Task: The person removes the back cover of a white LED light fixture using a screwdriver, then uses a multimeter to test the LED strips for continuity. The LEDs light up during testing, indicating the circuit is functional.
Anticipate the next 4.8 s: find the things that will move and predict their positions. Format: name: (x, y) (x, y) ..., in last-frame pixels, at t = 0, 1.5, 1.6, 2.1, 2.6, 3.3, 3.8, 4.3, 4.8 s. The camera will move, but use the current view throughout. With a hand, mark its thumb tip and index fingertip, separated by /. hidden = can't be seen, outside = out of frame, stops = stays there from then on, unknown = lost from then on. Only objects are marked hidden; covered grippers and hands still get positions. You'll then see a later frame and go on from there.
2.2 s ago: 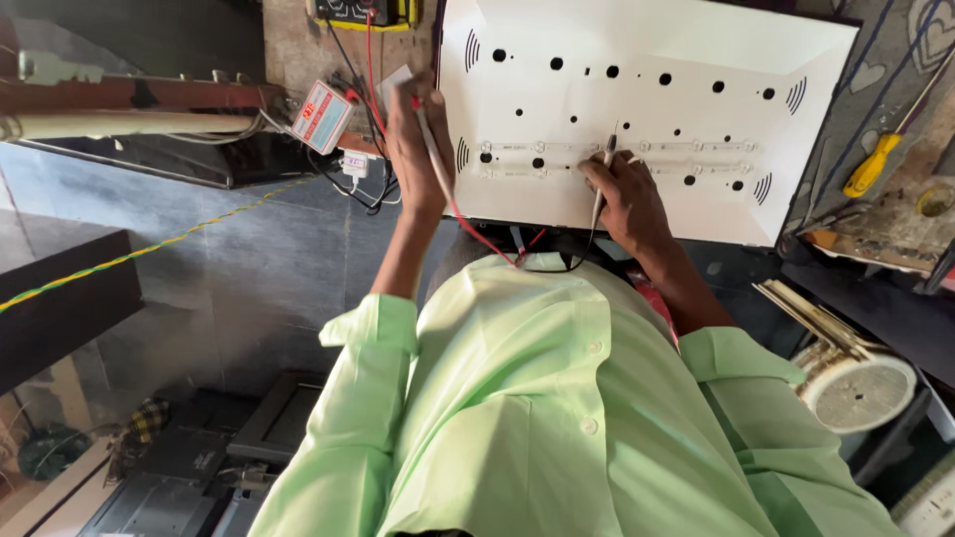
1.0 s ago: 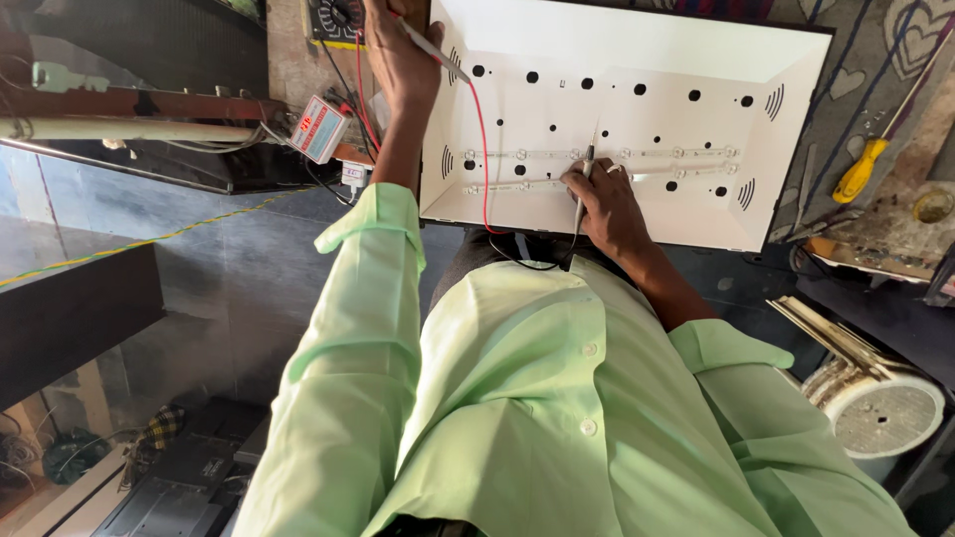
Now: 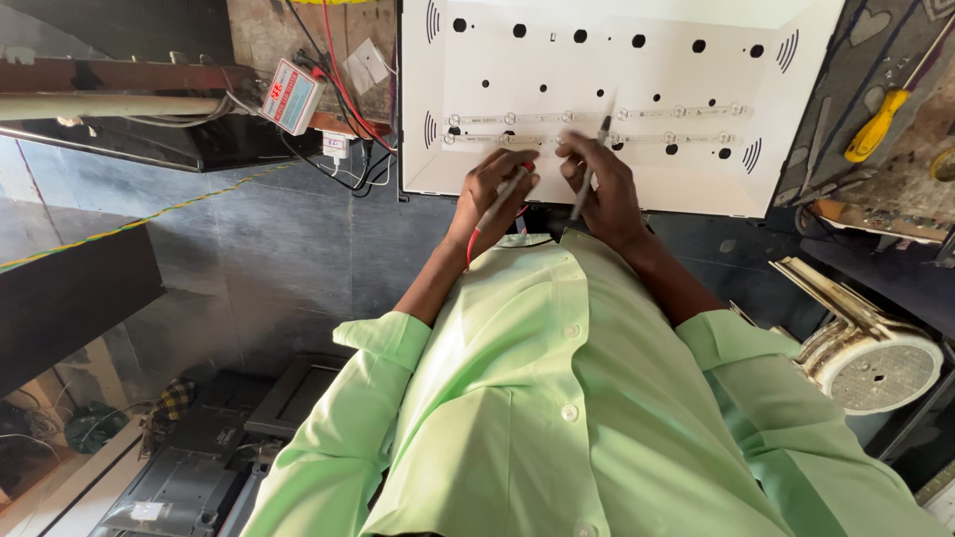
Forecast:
test probe with red lead: (503, 197) (509, 185) (509, 184) (509, 186) (507, 189) (508, 187) (506, 186) (495, 218) (482, 278)
test probe with black lead: (592, 164) (572, 172) (572, 171) (574, 171) (573, 173) (572, 173) (574, 172) (541, 219) (521, 254)
left hand: (534, 177)/(531, 152) (523, 157)/(521, 144) (523, 157)/(521, 145) (524, 157)/(521, 146) (524, 158)/(521, 146) (521, 156)/(518, 144) (523, 157)/(520, 143) (505, 193)/(503, 165) (487, 260)/(480, 246)
right hand: (569, 165)/(572, 131) (549, 156)/(548, 136) (549, 155)/(549, 135) (550, 155)/(550, 136) (551, 154)/(549, 137) (549, 155)/(548, 136) (550, 155)/(549, 136) (533, 199)/(521, 176) (526, 255)/(491, 239)

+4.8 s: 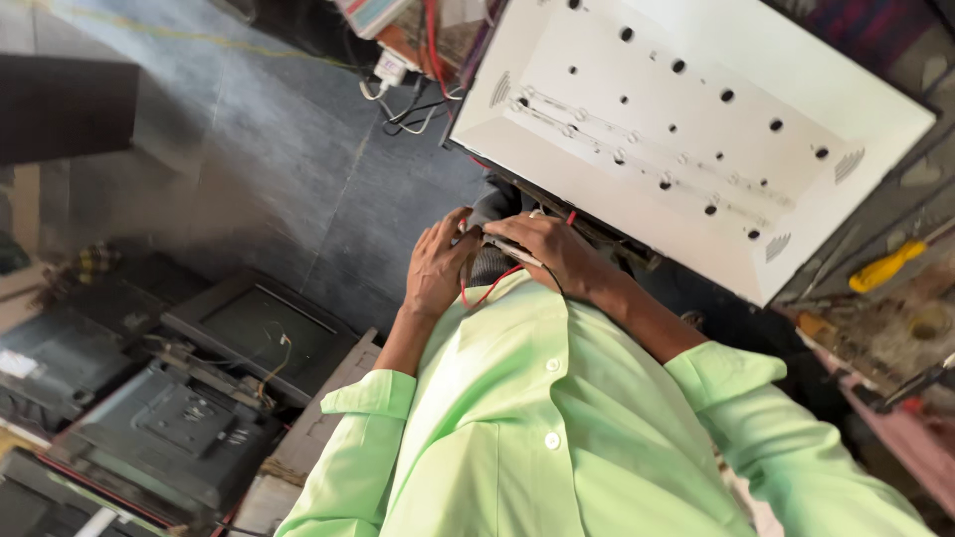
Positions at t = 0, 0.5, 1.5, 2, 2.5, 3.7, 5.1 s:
test probe with red lead: (467, 261) (407, 196) (349, 166) (363, 177) hidden hidden hidden
test probe with black lead: (513, 252) (420, 193) hidden hidden hidden hidden hidden
white LED strip: (639, 167) (539, 153) hidden hidden (310, 169) (160, 249) hidden
left hand: (478, 247)/(477, 231) (386, 231)/(385, 217) (361, 157)/(368, 163) (339, 180)/(344, 175) (320, 248)/(325, 242) (313, 370)/(318, 368) (269, 380)/(276, 374)
right hand: (517, 256)/(492, 227) (559, 160)/(559, 144) unknown

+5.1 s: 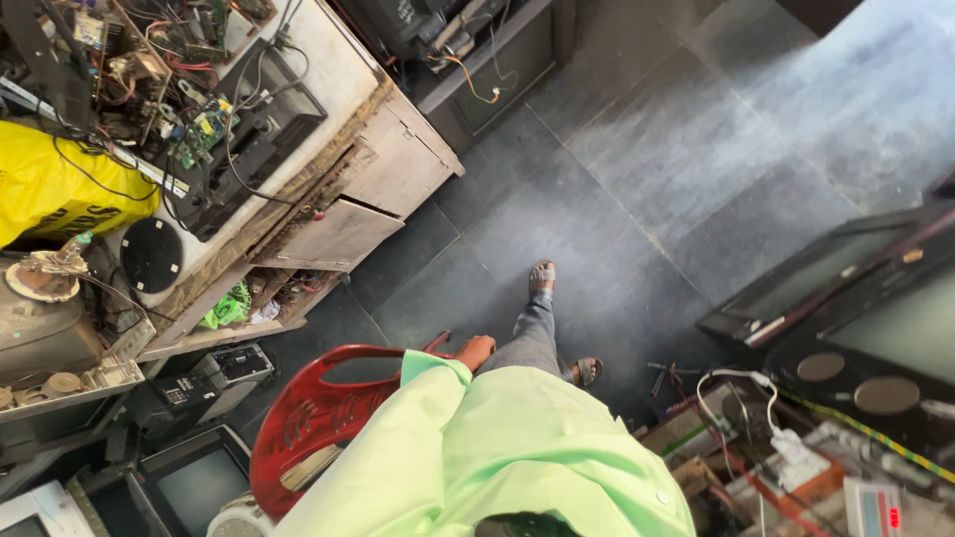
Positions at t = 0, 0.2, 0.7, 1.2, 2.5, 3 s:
left hand: (497, 343)/(499, 346) (494, 332)/(495, 332) (485, 299)/(482, 300) (464, 291)/(462, 292) (228, 230)/(223, 226) (152, 327)/(148, 325)
right hand: (729, 492)/(735, 494) (725, 472)/(730, 474) unknown

